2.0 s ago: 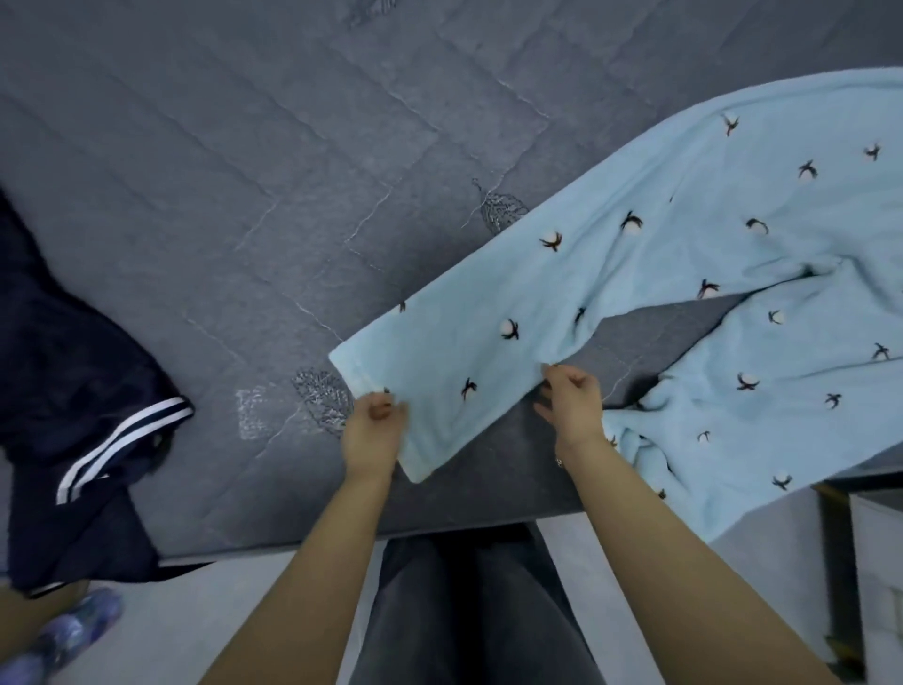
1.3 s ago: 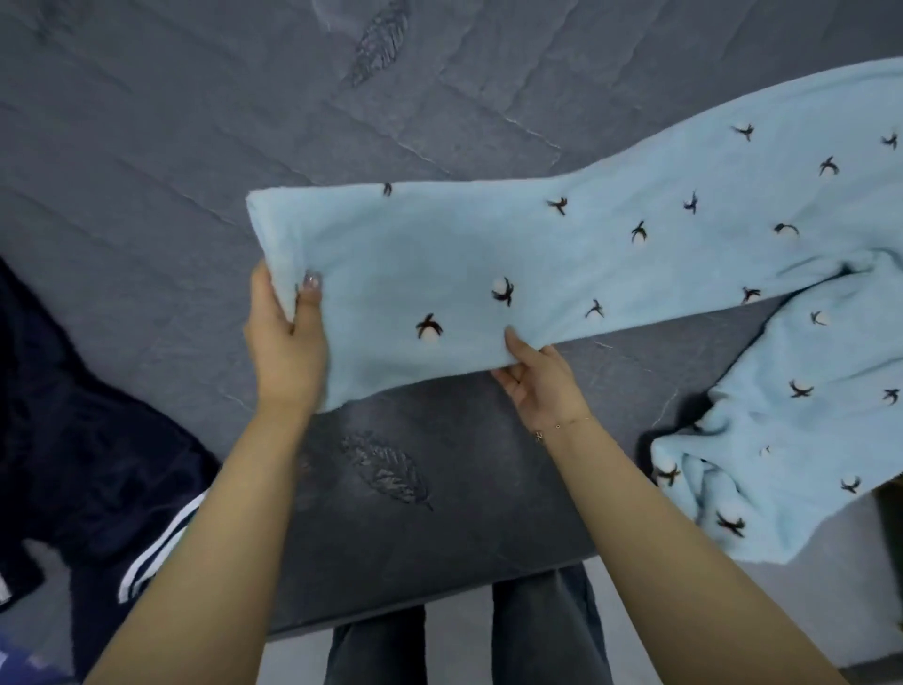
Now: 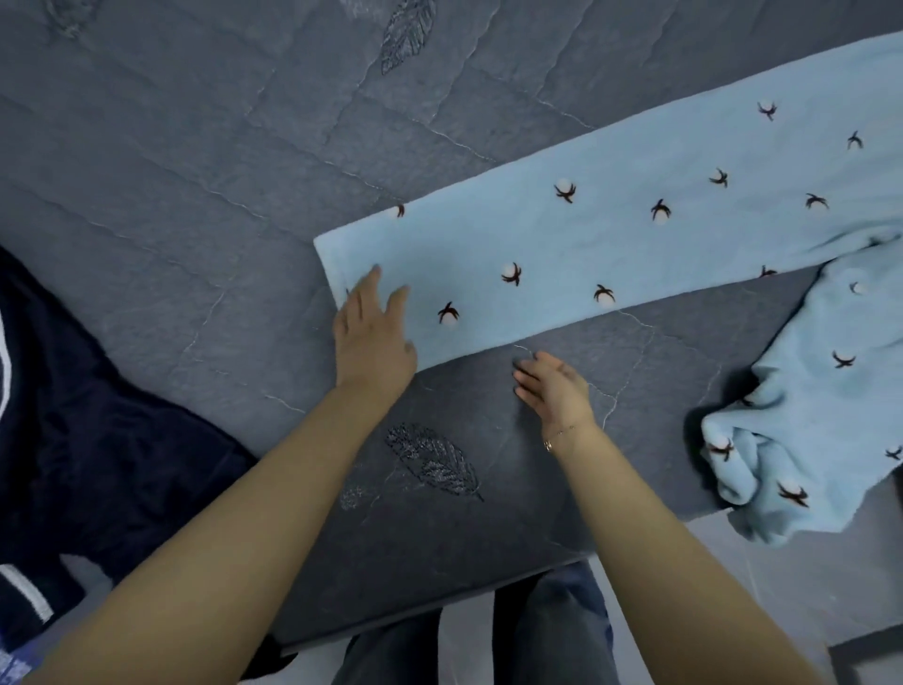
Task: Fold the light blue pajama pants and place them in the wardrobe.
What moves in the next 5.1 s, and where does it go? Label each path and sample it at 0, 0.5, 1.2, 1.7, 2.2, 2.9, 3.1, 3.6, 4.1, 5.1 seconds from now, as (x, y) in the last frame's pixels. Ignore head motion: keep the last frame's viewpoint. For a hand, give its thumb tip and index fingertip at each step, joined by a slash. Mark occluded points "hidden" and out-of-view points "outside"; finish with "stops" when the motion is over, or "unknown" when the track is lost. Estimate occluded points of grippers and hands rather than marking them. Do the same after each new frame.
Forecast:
light blue pajama pants: (734, 212) (734, 212) (734, 212) (720, 248) (713, 238) (747, 237) (767, 229) (814, 182) (670, 245) (682, 243)
left hand: (407, 336)/(399, 274) (545, 346)/(519, 317) (873, 217)/(836, 209) outside/(891, 92) outside/(882, 93) outside outside outside (825, 93)/(793, 102) (797, 68)/(784, 85)
right hand: (522, 364)/(531, 357) (726, 380)/(706, 360) outside outside outside outside outside outside outside outside

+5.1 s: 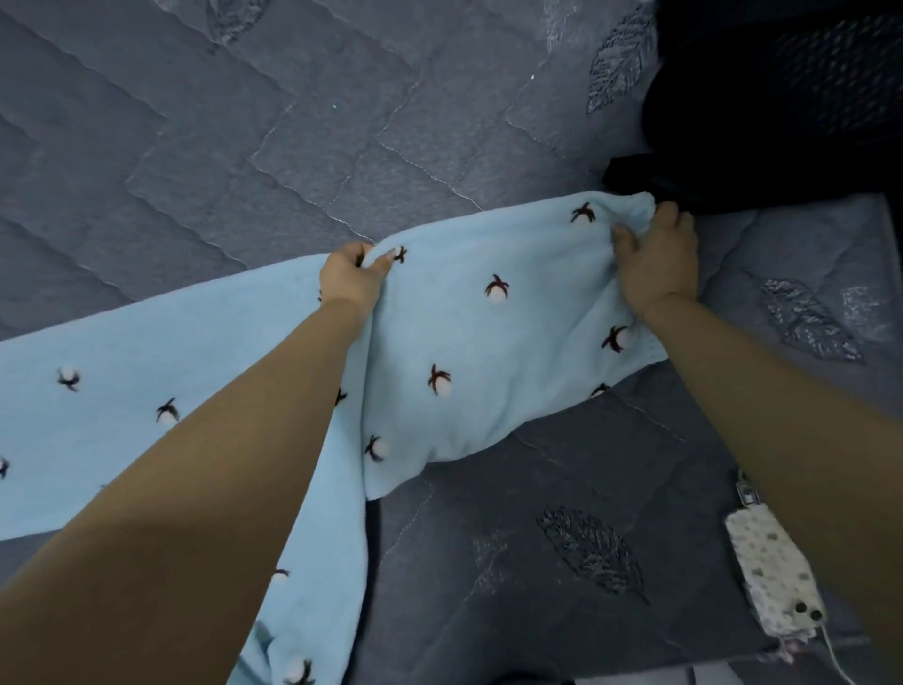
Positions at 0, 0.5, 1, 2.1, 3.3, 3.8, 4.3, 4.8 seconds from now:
light blue pajama pants: (346, 395) (268, 401) (271, 414) (100, 497) (92, 418) outside (21, 456) (22, 458)
left hand: (392, 246)/(383, 262) (369, 401)/(334, 336) outside/(259, 661) outside outside outside outside outside
right hand: (619, 228)/(648, 219) (451, 507)/(453, 466) (294, 623)/(292, 613) (107, 599)/(90, 548) outside/(7, 327) outside outside outside

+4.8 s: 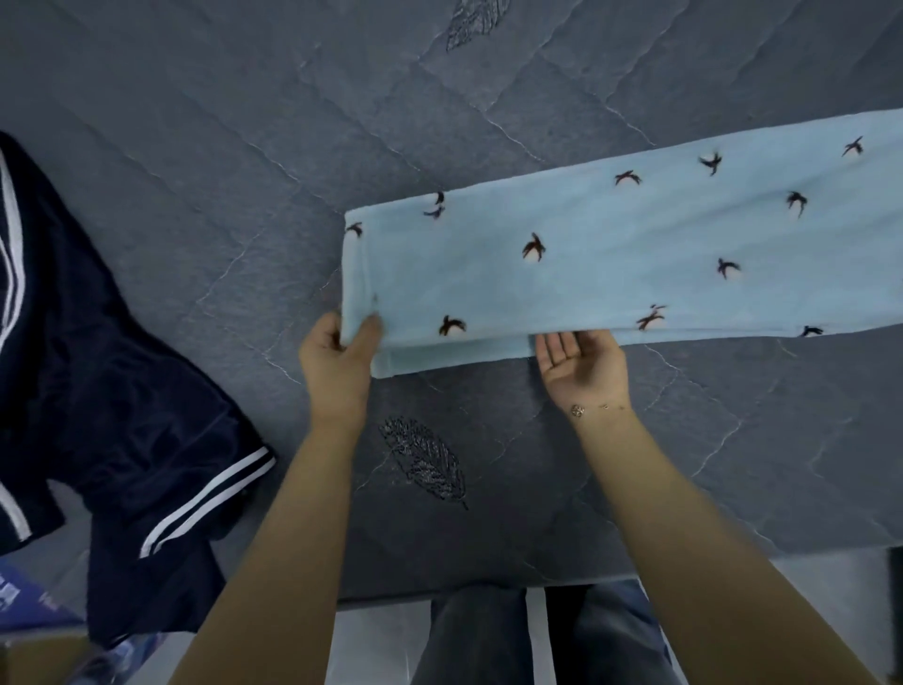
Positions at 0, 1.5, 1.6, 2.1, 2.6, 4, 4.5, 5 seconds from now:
light blue pajama pants: (734, 240) (753, 240) (757, 239) (837, 230) (835, 231) (815, 201) (783, 210) (725, 235)
left hand: (380, 318)/(369, 331) (594, 276)/(604, 233) (690, 266)/(711, 227) (840, 232)/(831, 174) (848, 229)/(855, 176) (866, 249)/(874, 241) (851, 247)/(838, 241) outside/(802, 225)
right hand: (572, 324)/(567, 313) (849, 294)/(798, 292) (894, 292)/(836, 284) outside outside outside outside (890, 328)/(874, 274)

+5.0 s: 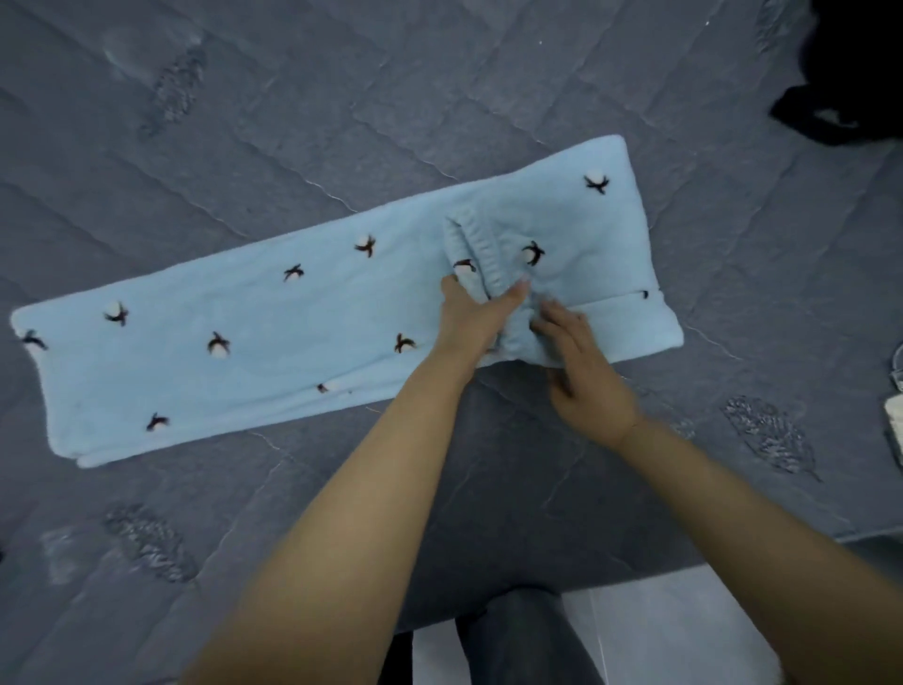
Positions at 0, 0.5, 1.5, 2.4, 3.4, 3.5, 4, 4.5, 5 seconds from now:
light blue pajama pants: (409, 297) (355, 307) (240, 323) (254, 326) (264, 301) (269, 296) (281, 293) (300, 312) (293, 326)
left hand: (528, 276)/(481, 280) (293, 334)/(285, 314) (31, 383)/(54, 409) (148, 345)/(119, 303) (400, 274)/(396, 224) (403, 275)/(398, 223) (410, 273)/(403, 220) (419, 231)/(408, 216) (292, 218)/(311, 176)
right hand: (560, 375)/(536, 325) (495, 382)/(501, 305) (336, 398)/(317, 374) (299, 319)/(296, 272) (435, 381)/(437, 310) (434, 387)/(431, 322) (452, 378)/(453, 359) (410, 358)/(445, 352) (418, 386)/(441, 359)

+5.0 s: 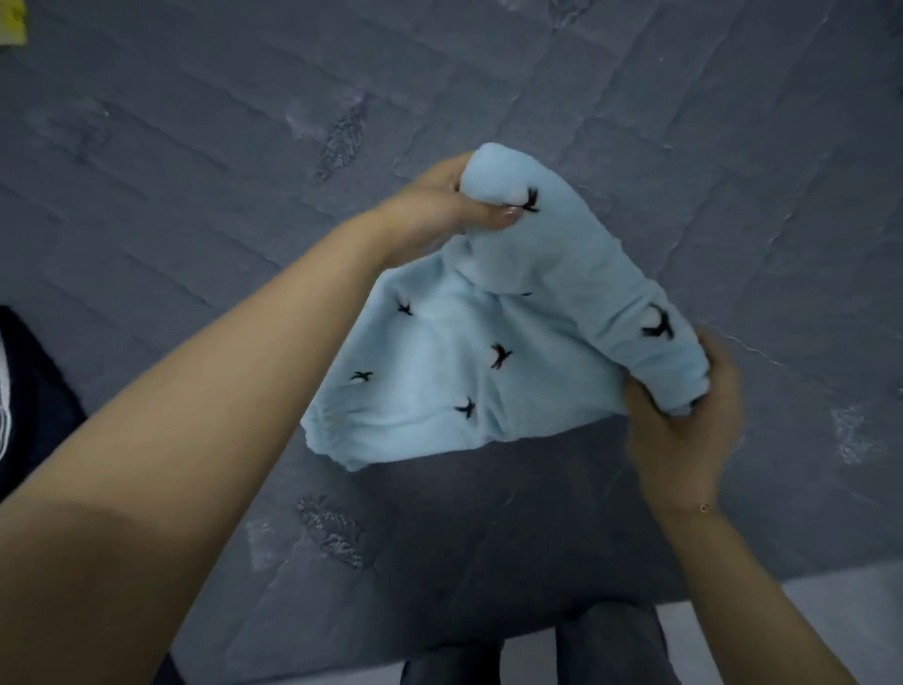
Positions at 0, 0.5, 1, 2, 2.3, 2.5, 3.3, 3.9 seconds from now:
light blue pajama pants: (501, 318) (378, 357) (368, 360) (384, 361) (371, 364) (363, 364) (418, 467) (407, 446)
left hand: (514, 222)/(518, 188) (270, 311)/(275, 288) (329, 349)/(294, 298) (409, 314)/(400, 279) (386, 431)/(378, 431) (411, 428)/(384, 446) (344, 530)/(347, 537) (276, 407)/(289, 409)
right hand: (629, 363)/(655, 336) (336, 481)/(319, 442) (475, 453)/(465, 401) (493, 459)/(499, 455) (442, 328)/(442, 304) (378, 300)/(380, 255) (481, 444)/(480, 421) (434, 323)/(450, 331)

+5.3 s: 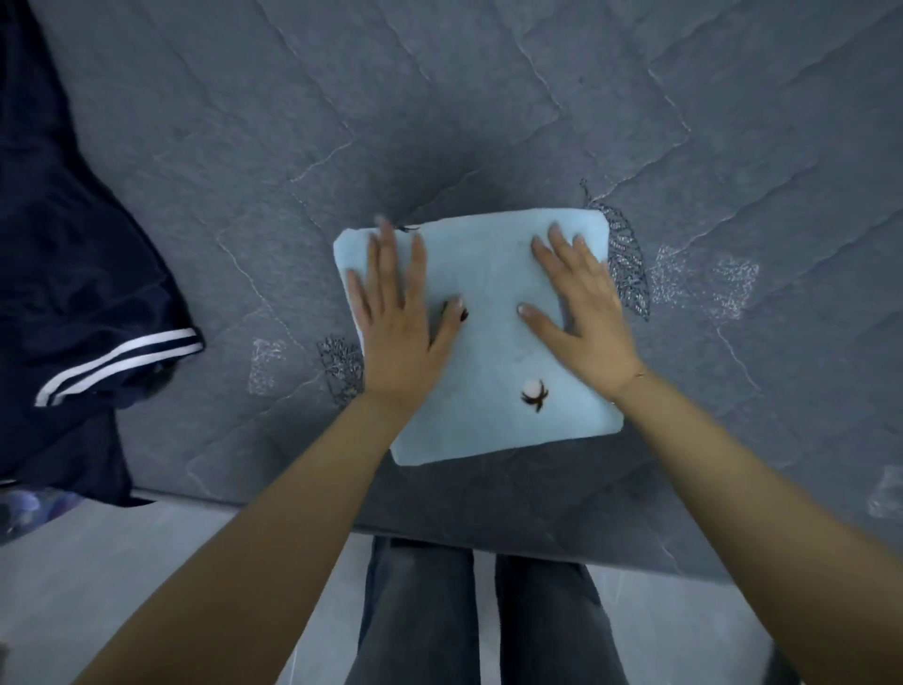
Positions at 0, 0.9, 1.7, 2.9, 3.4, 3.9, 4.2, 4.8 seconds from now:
light blue pajama pants: (483, 335) (514, 534) hidden hidden hidden hidden hidden hidden
left hand: (455, 295)/(404, 234) (439, 606)/(459, 562) unknown
right hand: (525, 302)/(540, 239) (531, 480)/(520, 468) unknown

